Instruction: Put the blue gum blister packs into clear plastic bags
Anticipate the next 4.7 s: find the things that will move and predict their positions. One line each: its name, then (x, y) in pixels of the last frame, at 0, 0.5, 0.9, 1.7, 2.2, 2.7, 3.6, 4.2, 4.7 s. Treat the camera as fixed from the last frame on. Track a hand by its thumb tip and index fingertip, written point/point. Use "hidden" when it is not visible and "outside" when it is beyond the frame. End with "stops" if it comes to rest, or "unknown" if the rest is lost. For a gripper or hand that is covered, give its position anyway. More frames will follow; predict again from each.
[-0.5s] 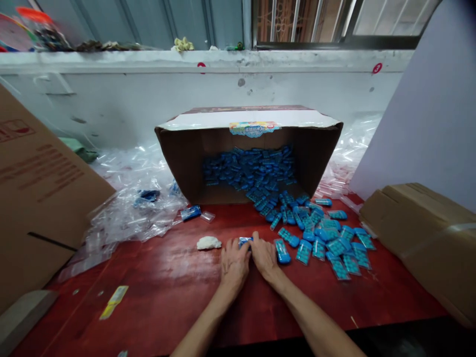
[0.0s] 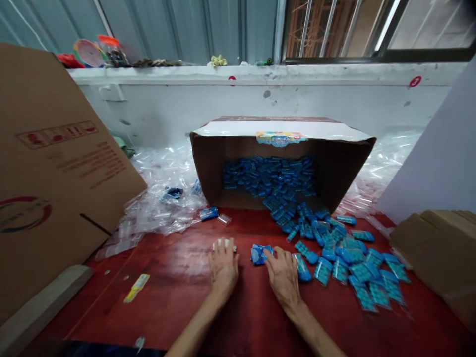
blue gum pack: (302, 267) (302, 267) (302, 267) (302, 267) (302, 267) (297, 267) (296, 269) (289, 292) (284, 298)
blue printed plastic sleeve: hidden hidden hidden (267, 267) (274, 277) (260, 280) (270, 285) (265, 281) (267, 288)
left hand: (236, 254)/(234, 242) (216, 252)/(218, 250) (258, 253)/(260, 249) (268, 267)/(266, 271) (269, 272)/(272, 280) (257, 276)/(257, 286) (262, 280)/(262, 290) (256, 278)/(258, 290) (257, 279)/(260, 290)
right hand: (266, 258)/(260, 250) (228, 255)/(230, 254) (267, 252)/(265, 252) (273, 260)/(273, 269) (282, 267)/(282, 278) (296, 275)/(294, 263) (287, 277)/(286, 262) (290, 301)/(281, 283) (285, 308)/(277, 288)

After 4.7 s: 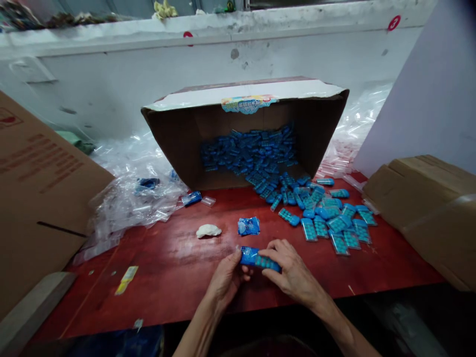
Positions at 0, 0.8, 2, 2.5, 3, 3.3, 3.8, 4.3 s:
blue gum pack: (264, 262) (253, 262) (219, 259) (129, 250) stops
blue printed plastic sleeve: (249, 257) (249, 257) (217, 257) (129, 250) stops
left hand: (242, 251)/(245, 259) (250, 261)/(256, 256) (222, 263)/(228, 263) (236, 229)/(236, 223) (246, 221)/(247, 219) stops
right hand: (268, 269)/(258, 255) (262, 276)/(258, 238) (256, 277)/(251, 253) (267, 257)/(261, 247) (273, 247)/(266, 239) (269, 241)/(262, 234) (266, 240)/(258, 233) (253, 219)/(256, 207)

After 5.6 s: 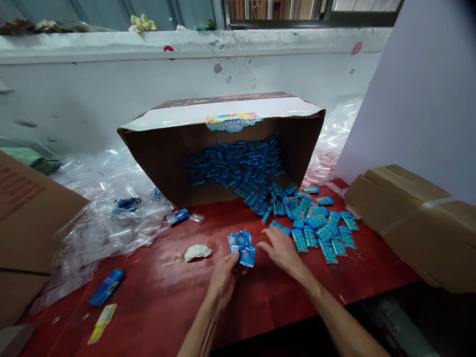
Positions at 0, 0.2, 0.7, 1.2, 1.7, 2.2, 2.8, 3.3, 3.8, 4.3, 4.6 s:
blue gum pack: (279, 228) (270, 229) (263, 256) (261, 261) (258, 262) (255, 268) (244, 268) (247, 271) (247, 275) (154, 288) (137, 289)
blue printed plastic sleeve: (246, 256) (241, 257) (241, 255) (241, 260) (238, 260) (240, 262) (239, 265) (246, 269) (246, 273) (154, 288) (137, 289)
left hand: (240, 251)/(244, 255) (234, 251)/(239, 260) (233, 252)/(238, 260) (235, 258)/(237, 264) (232, 259)/(235, 265) (235, 260)/(237, 260) (241, 262)/(243, 258) (245, 274)/(253, 261) (250, 274)/(257, 267) (175, 274)/(170, 267) (238, 240)/(237, 237)
right hand: (261, 243)/(261, 240) (276, 235)/(274, 231) (264, 262)/(257, 248) (264, 269)/(255, 255) (262, 270)/(252, 255) (261, 278)/(249, 262) (257, 278)/(249, 258) (256, 294)/(249, 251) (254, 292)/(249, 262) (257, 268)/(252, 258) (260, 271)/(253, 263)

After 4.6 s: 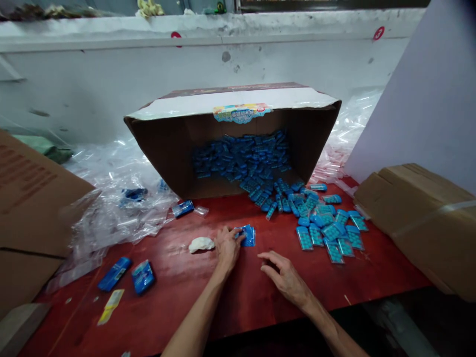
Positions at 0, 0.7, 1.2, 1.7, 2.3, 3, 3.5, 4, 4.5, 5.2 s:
blue gum pack: (304, 238) (304, 238) (304, 238) (304, 238) (304, 238) (304, 238) (304, 238) (289, 243) (281, 253) (275, 258)
blue printed plastic sleeve: hidden hidden hidden (241, 230) (233, 247) (250, 252) (253, 254) (252, 260) stops
left hand: (243, 235)/(242, 232) (240, 236)/(241, 237) (237, 233)/(242, 233) (242, 229)/(237, 225) (236, 241)/(233, 245) (250, 244)/(248, 248) (252, 246)/(251, 252) (249, 257)/(248, 264) stops
right hand: (265, 266)/(258, 258) (253, 236)/(252, 227) (247, 230)/(245, 231) (249, 225)/(248, 219) (248, 225)/(245, 227) (255, 234)/(255, 241) (282, 238)/(283, 228) (288, 253)/(287, 238) (287, 241)/(286, 240) (281, 252)/(280, 244)

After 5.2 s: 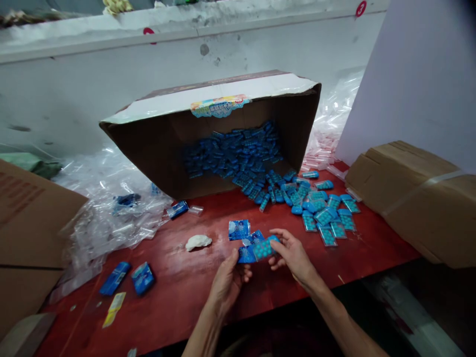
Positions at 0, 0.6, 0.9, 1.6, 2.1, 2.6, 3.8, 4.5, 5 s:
blue gum pack: (265, 248) (254, 259) (253, 259) (249, 260) (159, 257) stops
blue gum pack: (309, 220) (309, 220) (309, 220) (309, 220) (309, 220) (309, 220) (277, 230) (255, 253) (247, 262)
blue printed plastic sleeve: (246, 255) (247, 257) (251, 256) (247, 259) (159, 257) stops
blue printed plastic sleeve: (256, 238) (256, 238) (256, 238) (256, 238) (253, 242) (246, 251) (239, 261) stops
left hand: (239, 251)/(244, 258) (246, 253)/(248, 252) (246, 258)/(250, 254) (244, 257)/(249, 257) (191, 261)/(187, 254) (248, 247)/(249, 252) (236, 255)/(237, 262) (236, 253)/(242, 263) (240, 255)/(240, 257)
right hand: (271, 241)/(271, 234) (260, 268)/(261, 255) (261, 271)/(255, 246) (255, 268)/(250, 259) (259, 236)/(258, 235) (251, 249)/(251, 239) (273, 229)/(275, 218) (263, 261)/(263, 243) (255, 275)/(255, 261)

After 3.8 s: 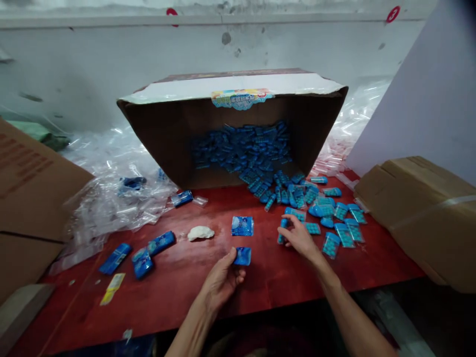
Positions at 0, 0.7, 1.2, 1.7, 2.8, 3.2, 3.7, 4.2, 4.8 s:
blue gum pack: (283, 231) (261, 251) (251, 258) (253, 265) (197, 262) (163, 263) stops
blue printed plastic sleeve: (242, 257) (245, 255) (245, 256) (250, 263) (196, 261) (162, 263) stops
left hand: (239, 251)/(240, 257) (239, 249)/(245, 259) (243, 251)/(243, 253) (247, 263)/(252, 255) (200, 263)/(200, 260) (235, 228)/(236, 222) (242, 224)/(244, 224) (239, 225)/(236, 209) (238, 243)/(250, 231)
right hand: (279, 229)/(281, 219) (268, 260)/(269, 241) (257, 273)/(259, 258) (263, 281)/(258, 240) (258, 266)/(252, 255) (258, 262)/(253, 256) (263, 270)/(258, 265) (263, 257)/(257, 251) (251, 234)/(247, 228)

